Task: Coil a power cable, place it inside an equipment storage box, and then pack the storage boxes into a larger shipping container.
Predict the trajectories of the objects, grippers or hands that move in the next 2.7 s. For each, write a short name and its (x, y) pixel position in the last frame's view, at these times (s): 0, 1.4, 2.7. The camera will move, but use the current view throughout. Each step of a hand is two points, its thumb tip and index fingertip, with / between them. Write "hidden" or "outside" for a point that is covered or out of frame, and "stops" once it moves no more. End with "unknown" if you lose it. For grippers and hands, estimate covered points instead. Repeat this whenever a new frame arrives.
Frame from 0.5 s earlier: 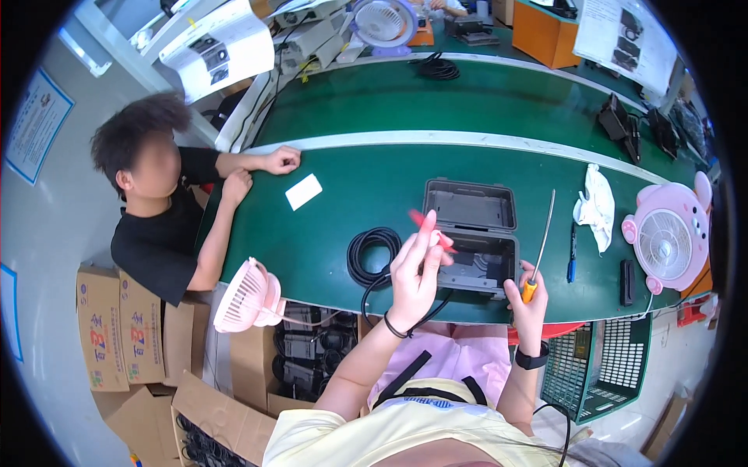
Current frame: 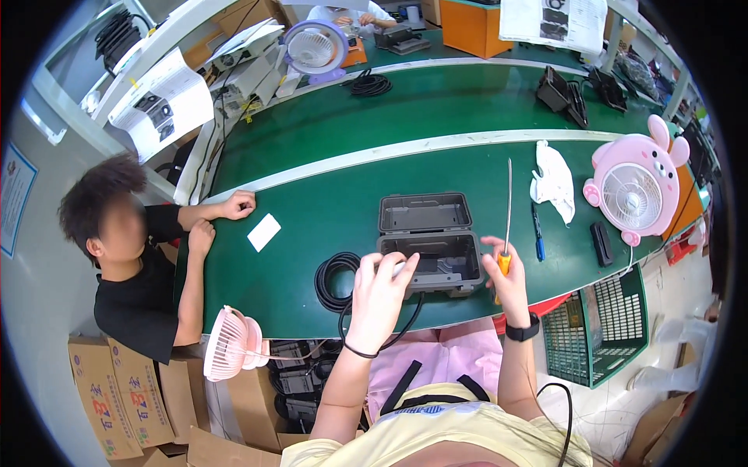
orange-handled screwdriver: (506, 239) (519, 196) (513, 203)
gray hinged storage box: (429, 243) (436, 259) (430, 263)
left hand: (398, 284)/(414, 256) (411, 313)/(404, 292) (416, 315)/(412, 284)
right hand: (484, 256)/(492, 259) (482, 218)/(501, 217) (478, 223)/(495, 222)

